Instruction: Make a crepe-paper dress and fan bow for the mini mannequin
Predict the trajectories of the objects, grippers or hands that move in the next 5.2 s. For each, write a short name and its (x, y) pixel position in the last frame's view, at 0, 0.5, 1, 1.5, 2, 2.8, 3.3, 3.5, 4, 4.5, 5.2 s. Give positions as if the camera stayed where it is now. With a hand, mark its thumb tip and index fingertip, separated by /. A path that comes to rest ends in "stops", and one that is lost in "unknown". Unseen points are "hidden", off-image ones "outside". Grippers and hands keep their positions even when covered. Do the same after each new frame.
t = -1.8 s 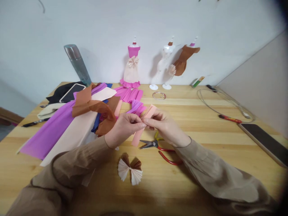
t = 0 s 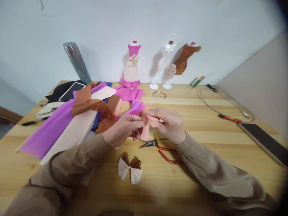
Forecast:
peach crepe-paper strip: (148, 125) (146, 124) (145, 123) (146, 120) (147, 120) (154, 110) (155, 109) (155, 109) (149, 115) (146, 120) (142, 126)
left hand: (149, 124)/(143, 131) (144, 125)/(142, 131) (145, 125)/(144, 133) (146, 126)/(145, 134) (146, 125)/(141, 133) (148, 130)/(146, 135) (149, 130)/(146, 135) (149, 130)/(146, 135) (147, 122)/(147, 124) (144, 122)/(144, 127) (141, 117)/(139, 124)
right hand: (149, 117)/(144, 117) (146, 118)/(142, 120) (144, 118)/(145, 119) (144, 118)/(147, 119) (145, 118)/(150, 119) (148, 114)/(151, 117) (148, 114)/(150, 116) (150, 112)/(152, 113) (145, 117)/(147, 118) (147, 116)/(148, 118) (147, 122)/(139, 123)

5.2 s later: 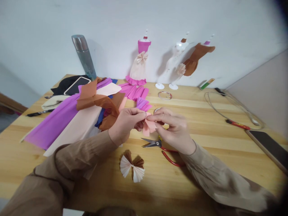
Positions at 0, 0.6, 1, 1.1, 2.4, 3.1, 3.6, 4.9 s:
peach crepe-paper strip: (148, 125) (147, 124) (148, 123) (149, 123) (153, 125) (146, 112) (144, 112) (141, 111)
red and yellow handled scissors: (161, 144) (161, 144) (161, 144) (161, 144) (161, 144) (161, 144) (161, 144) (174, 139)
left hand: (149, 115)/(146, 122) (149, 113)/(150, 120) (152, 112)/(151, 117) (152, 114)/(150, 115) (156, 129)/(156, 121) (155, 119)/(149, 117) (154, 117)/(147, 120) (145, 114)/(143, 116)
right hand: (154, 121)/(146, 121) (150, 123)/(143, 121) (153, 122)/(145, 119) (155, 121)/(145, 119) (151, 116)/(154, 120) (146, 121)/(151, 126) (152, 123)/(157, 127) (170, 152)/(165, 130)

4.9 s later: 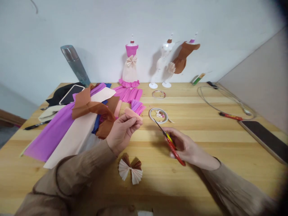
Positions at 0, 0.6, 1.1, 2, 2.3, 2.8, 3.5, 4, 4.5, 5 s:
peach crepe-paper strip: (134, 116) (136, 118) (137, 117) (135, 117) (136, 117) (136, 119) (138, 120) (136, 118) stops
red and yellow handled scissors: (168, 139) (153, 138) (154, 137) (154, 137) (154, 138) (154, 139) stops
left hand: (138, 118)/(135, 120) (141, 122)/(141, 122) (140, 123)/(141, 124) (141, 123)/(138, 125) (141, 123)/(139, 123) (139, 120)/(138, 123) (141, 123)/(140, 127) (139, 120)/(139, 124) stops
right hand: (165, 152)/(160, 131) (146, 148)/(143, 129) (146, 146)/(145, 131) (147, 141)/(145, 132) (146, 142)/(144, 133) (147, 144)/(145, 136) (148, 145)/(145, 138) (150, 148)/(143, 134) (148, 147)/(143, 138) (146, 146)/(142, 139)

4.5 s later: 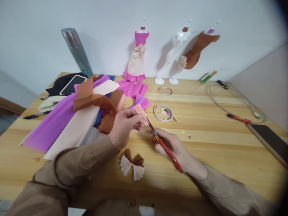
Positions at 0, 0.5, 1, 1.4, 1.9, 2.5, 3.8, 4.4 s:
peach crepe-paper strip: (141, 114) (141, 114) (141, 114) (141, 114) (142, 114) (142, 115) (148, 120) (149, 122)
left hand: (144, 116)/(145, 120) (144, 116)/(144, 120) (144, 116)/(144, 120) (145, 116)/(144, 120) (145, 114)/(144, 119) (146, 115)/(143, 119) (149, 120)/(148, 123) (149, 122)/(148, 126)
right hand: (153, 145)/(147, 135) (151, 144)/(146, 136) (150, 144)/(146, 137) (149, 144)/(146, 137) (149, 144)/(148, 141) (152, 143)/(148, 140) (151, 145)/(152, 143) (153, 145)/(153, 144)

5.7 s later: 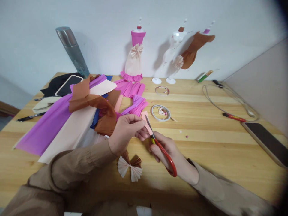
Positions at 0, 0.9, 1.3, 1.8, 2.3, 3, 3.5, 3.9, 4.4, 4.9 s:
peach crepe-paper strip: (147, 122) (147, 123) (147, 123) (147, 125) (146, 126) (147, 126) (149, 129) stops

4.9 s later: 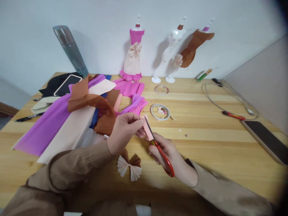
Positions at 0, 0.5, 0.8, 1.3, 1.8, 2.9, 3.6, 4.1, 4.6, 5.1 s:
peach crepe-paper strip: (148, 128) (148, 129) (148, 131) (149, 132) (149, 132) (134, 108) (138, 113) (136, 110) (135, 108) (143, 118)
red and yellow handled scissors: (155, 143) (155, 144) (156, 145) (157, 144) (157, 144) (154, 146) (154, 151) stops
thin peach crepe-paper offcut: hidden hidden hidden hidden hidden (143, 140) (142, 141) (161, 116) (158, 111) hidden
left hand: (148, 120)/(144, 126) (148, 120)/(144, 127) (149, 124)/(145, 129) (150, 126)/(147, 131) (150, 126)/(147, 131) (130, 99)/(126, 107) (135, 102)/(132, 113) (132, 99)/(130, 110) (132, 98)/(130, 108) (141, 109)/(138, 115)
right hand: (148, 144)/(148, 146) (149, 146)/(147, 145) (150, 146)/(144, 142) (149, 144)/(145, 143) (150, 143)/(146, 144) (159, 153)/(147, 139) (150, 144)/(147, 142) (159, 117)/(163, 121) (168, 106)/(165, 107) (144, 115)/(141, 126)

